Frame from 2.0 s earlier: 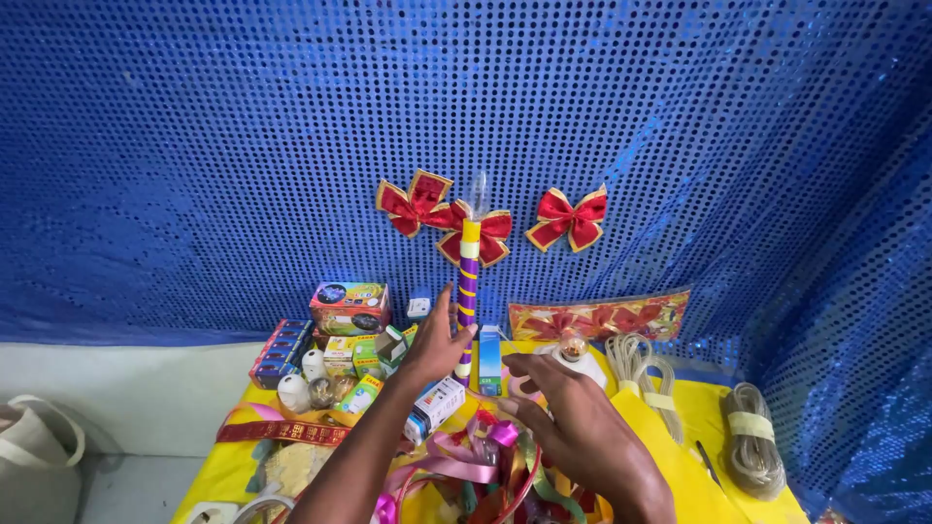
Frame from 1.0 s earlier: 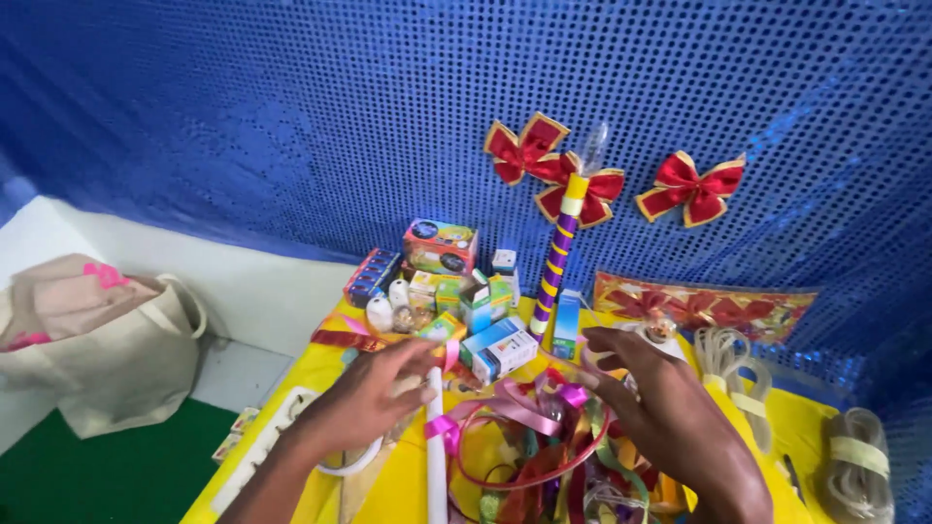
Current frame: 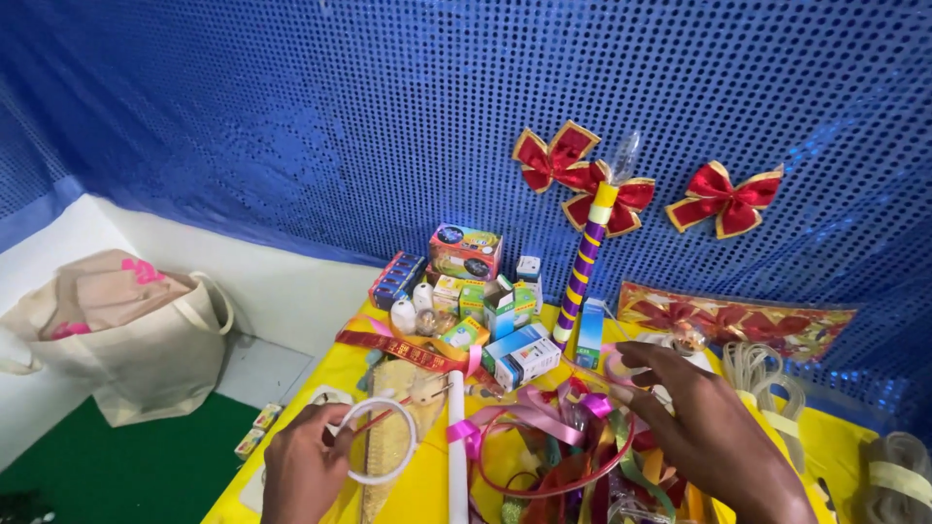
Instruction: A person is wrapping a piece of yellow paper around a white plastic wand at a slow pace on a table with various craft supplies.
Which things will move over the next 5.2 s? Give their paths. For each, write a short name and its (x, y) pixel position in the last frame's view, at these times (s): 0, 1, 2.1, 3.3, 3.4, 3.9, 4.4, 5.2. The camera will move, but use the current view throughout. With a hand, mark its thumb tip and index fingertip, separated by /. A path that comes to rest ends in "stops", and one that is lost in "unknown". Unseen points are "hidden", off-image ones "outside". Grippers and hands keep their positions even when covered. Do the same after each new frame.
white tape roll: (376, 441) (397, 485) stops
cream plug with red cord: (427, 390) (428, 390) (496, 411) (356, 403) (331, 412) (299, 425) (304, 419) (298, 429)
left hand: (354, 430)/(351, 416) (430, 407)/(423, 384) (506, 443)/(485, 411) (364, 424)/(358, 392) (343, 426)/(332, 400) (315, 431)/(293, 416) (324, 432)/(308, 432) (315, 432)/(312, 401)
right hand: (619, 390)/(613, 351) (627, 390)/(626, 349) (526, 422)/(498, 384) (550, 399)/(544, 355) (548, 399)/(552, 353) (571, 395)/(574, 352) (580, 392)/(578, 350) (566, 399)/(574, 356)

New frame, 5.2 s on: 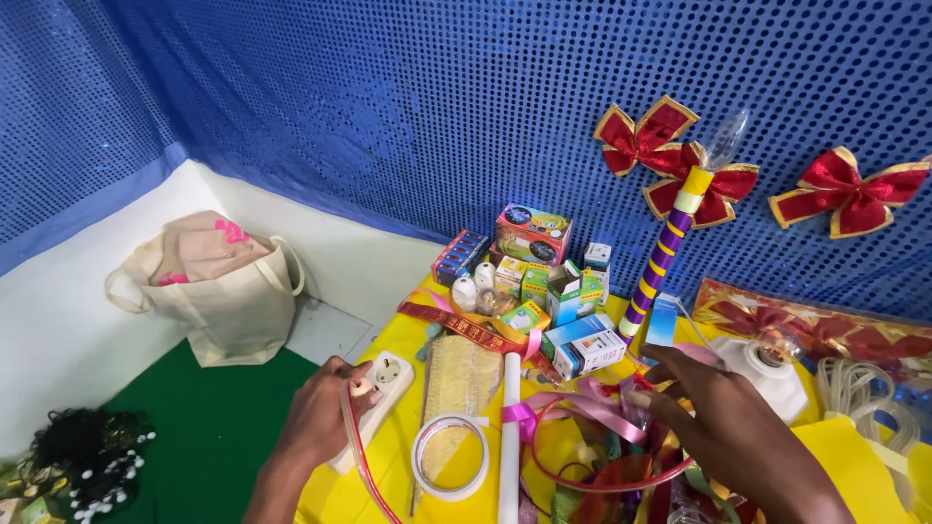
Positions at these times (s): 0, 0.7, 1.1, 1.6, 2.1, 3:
left hand: (375, 393)/(373, 364) (379, 387)/(371, 379) (351, 402)/(370, 380) (363, 387)/(357, 378) (359, 382)/(355, 389) (365, 377)/(363, 377)
right hand: (632, 394)/(643, 350) (629, 394)/(640, 353) (635, 392)/(639, 350) (693, 378)/(702, 341) (676, 388)/(684, 342) (703, 388)/(709, 343)

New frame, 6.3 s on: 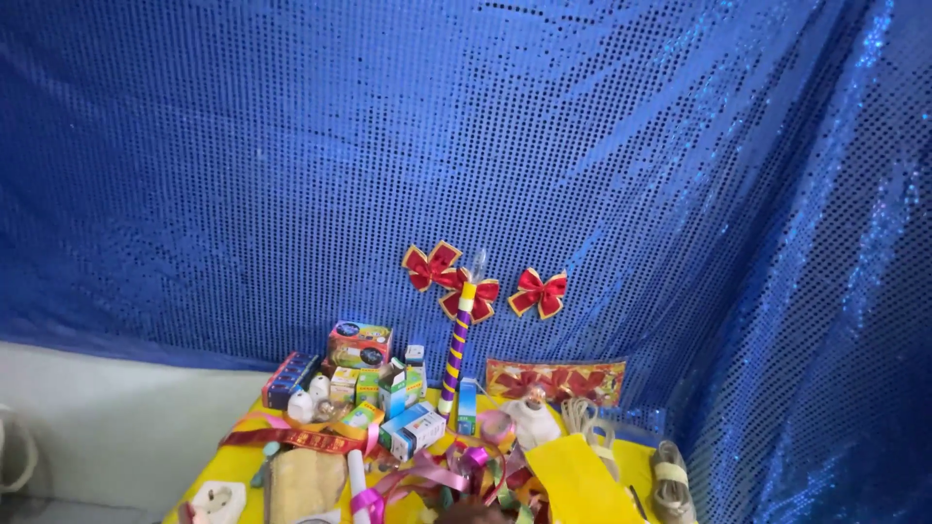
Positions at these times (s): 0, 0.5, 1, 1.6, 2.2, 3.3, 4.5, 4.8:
white plastic tube: (358, 492) (358, 492) (358, 492) (358, 492) (358, 492) (358, 492) (441, 403) (446, 433)

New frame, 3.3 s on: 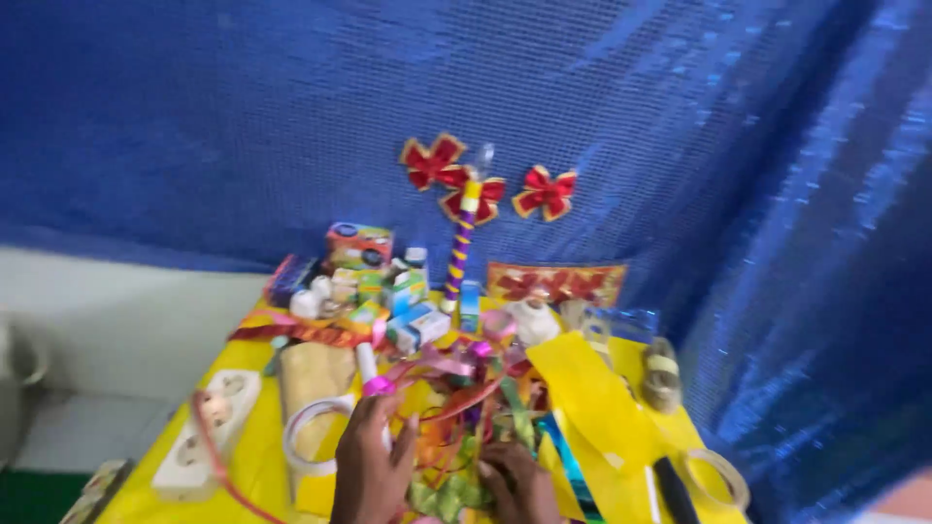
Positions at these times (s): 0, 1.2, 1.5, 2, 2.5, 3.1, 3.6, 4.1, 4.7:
white plastic tube: (373, 390) (435, 302) (445, 330) (453, 422) (449, 425) (447, 438) (450, 431) (428, 438) (426, 442)
left hand: (409, 415)/(407, 396) (448, 297)/(426, 272) (418, 317)/(407, 303) (423, 381)/(390, 356) (435, 399)/(406, 375) (380, 394)/(383, 381) (425, 406)/(415, 387) (411, 403)/(413, 405) (417, 399)/(417, 386)
right hand: (480, 462)/(479, 454) (480, 471)/(482, 462) (484, 463)/(486, 449) (496, 447)/(482, 440) (494, 458)/(484, 449) (476, 477)/(477, 455) (483, 473)/(491, 449) (604, 456)/(617, 435) (632, 395)/(630, 397)

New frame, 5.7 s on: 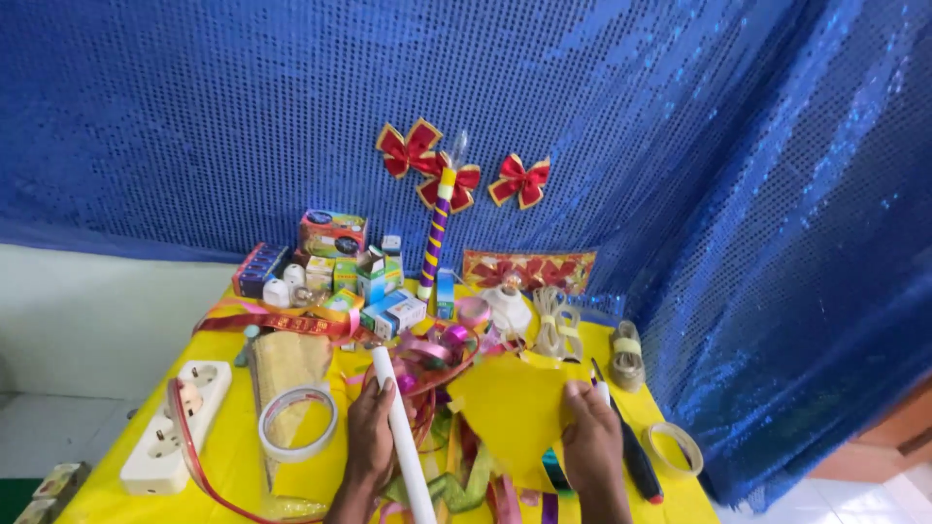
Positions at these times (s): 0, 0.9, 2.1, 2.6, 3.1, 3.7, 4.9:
white plastic tube: (403, 438) (389, 433) (381, 435) (386, 426) (389, 445) (414, 479) (472, 439)
yellow paper sheet: (517, 412) (419, 412) (432, 405) (437, 409) (417, 412) (436, 384) (436, 384)
yellow paper sheet: (581, 437) (581, 437) (592, 344) (532, 355) (490, 434) (498, 422) (451, 440)
left hand: (391, 383)/(401, 374) (366, 385)/(377, 364) (357, 386)/(375, 365) (367, 378)/(374, 356) (380, 375)/(405, 377) (399, 427)/(422, 424) (420, 421)/(408, 405)
right hand: (569, 386)/(564, 392) (476, 460)/(475, 441) (636, 380)/(636, 371) (584, 382)/(590, 363) (526, 403)/(519, 382) (539, 382)/(528, 360) (495, 500)/(489, 471)

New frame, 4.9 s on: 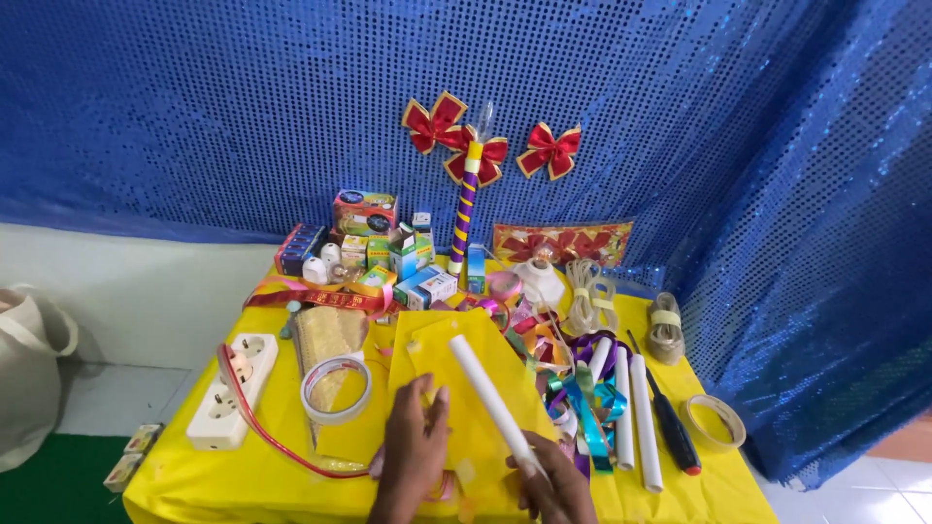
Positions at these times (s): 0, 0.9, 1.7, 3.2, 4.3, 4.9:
white plastic tube: (497, 408) (468, 400) (438, 393) (420, 394) (427, 390) (427, 389)
yellow paper sheet: (415, 342) hidden hidden hidden (466, 303) (468, 304)
yellow paper sheet: (473, 408) (475, 392) (468, 376) (450, 378) (430, 372) (432, 373)
white plastic tube: (596, 367) (596, 367) (596, 367) (601, 381) (548, 434) (584, 470)
left hand: (444, 390)/(434, 375) (425, 372)/(426, 367) (420, 357)/(403, 340) (404, 346)/(418, 343) (411, 356)/(354, 345) (415, 358)/(357, 347)
right hand: (519, 465)/(514, 438) (489, 458)/(488, 429) (588, 450)/(576, 433) (594, 419)/(588, 407) (575, 398)/(559, 393) (580, 409)/(563, 404)

